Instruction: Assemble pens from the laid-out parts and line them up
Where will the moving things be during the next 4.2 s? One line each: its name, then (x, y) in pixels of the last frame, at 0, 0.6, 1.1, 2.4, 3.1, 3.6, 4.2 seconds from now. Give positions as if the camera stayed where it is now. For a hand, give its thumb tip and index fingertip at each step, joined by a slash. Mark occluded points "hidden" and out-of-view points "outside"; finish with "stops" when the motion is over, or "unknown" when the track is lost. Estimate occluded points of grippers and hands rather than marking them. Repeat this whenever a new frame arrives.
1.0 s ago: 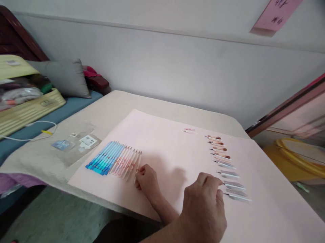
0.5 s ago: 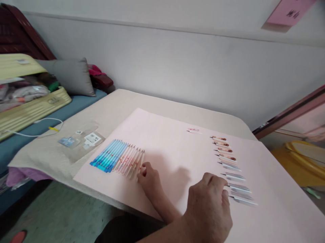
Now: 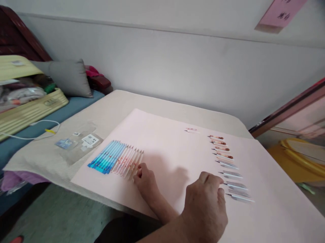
pink patterned pen barrel: (192, 129) (192, 129) (192, 129) hidden (209, 179) (211, 181) (216, 181)
pale pink pen tip with refill: (189, 132) (189, 132) (189, 132) (188, 171) (192, 177) stops
left hand: (218, 190)/(227, 184) (212, 181)/(219, 179) (212, 172)/(217, 175) (198, 161)/(194, 159) (191, 178)/(187, 172) (191, 180)/(185, 174) (194, 182)/(188, 175)

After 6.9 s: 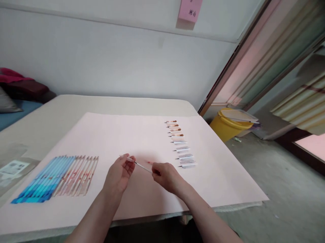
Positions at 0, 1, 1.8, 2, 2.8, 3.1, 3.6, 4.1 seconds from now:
pale pink pen tip with refill: (130, 160) (139, 161) (123, 154) (124, 156) (124, 155) (125, 155) (128, 153) (130, 154)
left hand: (128, 156)/(128, 155) (139, 158)/(141, 159) (123, 153)/(124, 152) (124, 154)/(125, 153) (124, 153)/(124, 152) (125, 153)/(126, 152) (128, 152)/(129, 152) (131, 153)/(133, 153)
right hand: (157, 173)/(155, 177) (150, 170)/(149, 171) (160, 163)/(158, 164) (158, 164)/(158, 165) (152, 167)/(151, 166) stops

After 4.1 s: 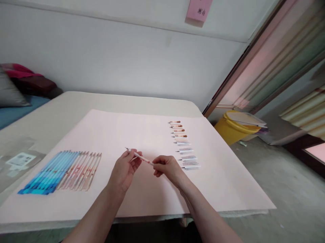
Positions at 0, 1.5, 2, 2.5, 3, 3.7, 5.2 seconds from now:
pink patterned pen barrel: (147, 161) (144, 160) (144, 159) (144, 159) (143, 161) (144, 161) (107, 176)
pale pink pen tip with refill: (133, 152) (132, 153) (132, 152) (133, 153) (132, 155) (132, 155) (107, 162)
left hand: (135, 151)/(136, 151) (134, 152)/(133, 149) (133, 151)/(131, 145) (131, 148)/(130, 145) (133, 150)/(130, 151) (134, 150)/(129, 149) (153, 169)/(160, 162)
right hand: (155, 166)/(152, 165) (151, 162)/(151, 164) (150, 162)/(151, 164) (150, 162)/(151, 164) (150, 162)/(150, 165) (150, 162)/(150, 165) (110, 178)/(108, 178)

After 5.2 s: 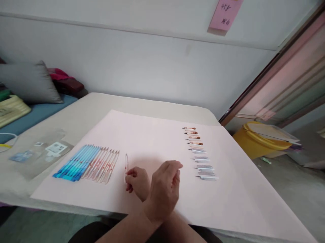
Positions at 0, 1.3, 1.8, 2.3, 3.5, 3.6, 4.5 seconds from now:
pink patterned pen barrel: (126, 172) (113, 171) (116, 172) stops
pale pink pen tip with refill: (126, 159) (119, 157) (122, 156) stops
white pen tip with refill: (203, 178) (203, 178) (203, 178) (203, 178) (200, 178) (197, 179) (166, 162)
left hand: (176, 171)/(184, 166) (169, 170)/(177, 164) unknown
right hand: (128, 175)/(127, 175) (114, 182)/(114, 179) unknown

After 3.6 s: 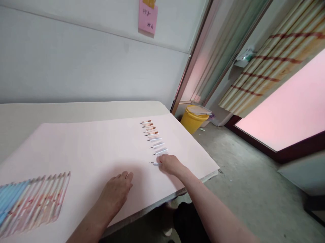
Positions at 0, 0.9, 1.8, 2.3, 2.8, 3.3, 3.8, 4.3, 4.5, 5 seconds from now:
white pen tip with refill: (156, 164) (125, 162) (108, 159) (113, 159) (121, 162) (121, 164) (113, 163) stops
white pen barrel: (163, 156) (163, 156) (163, 156) (163, 156) (163, 156) (163, 156) (157, 161) (137, 166) (135, 166) (128, 167)
left hand: (128, 183)/(132, 179) (130, 163)/(130, 161) (107, 157)/(107, 157) (112, 157)/(112, 156) (122, 160)/(123, 160) (121, 163)/(120, 162) (112, 162)/(110, 161) (112, 163)/(110, 163) (114, 163)/(112, 163) (117, 161)/(117, 161)
right hand: (164, 164)/(162, 164) (131, 165)/(133, 168) (137, 166)/(134, 169) (136, 166)/(133, 168) (132, 166)/(134, 169) (139, 160)/(140, 161) (162, 156)/(161, 158) (144, 167)/(142, 165) (141, 167)/(140, 166) (136, 169)/(135, 171)

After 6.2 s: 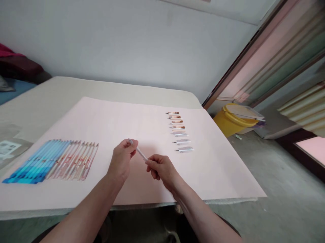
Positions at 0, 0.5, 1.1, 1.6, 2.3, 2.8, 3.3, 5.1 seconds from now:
white pen tip with refill: (134, 144) (135, 143) (134, 143) (135, 142) (135, 142) (130, 142) hidden (94, 153)
white pen barrel: (143, 155) (143, 155) (143, 154) (144, 154) (143, 155) (135, 158) hidden (88, 168)
left hand: (137, 142)/(136, 142) (138, 143)/(134, 136) (137, 141)/(132, 137) (138, 142)/(133, 135) (139, 143)/(132, 134) (132, 141)/(123, 134) (151, 166)/(157, 155) (148, 162)/(155, 154)
right hand: (147, 161)/(148, 165) (148, 160)/(148, 165) (148, 160)/(148, 165) (149, 158)/(148, 164) (149, 158)/(148, 164) (138, 164)/(141, 169) unknown

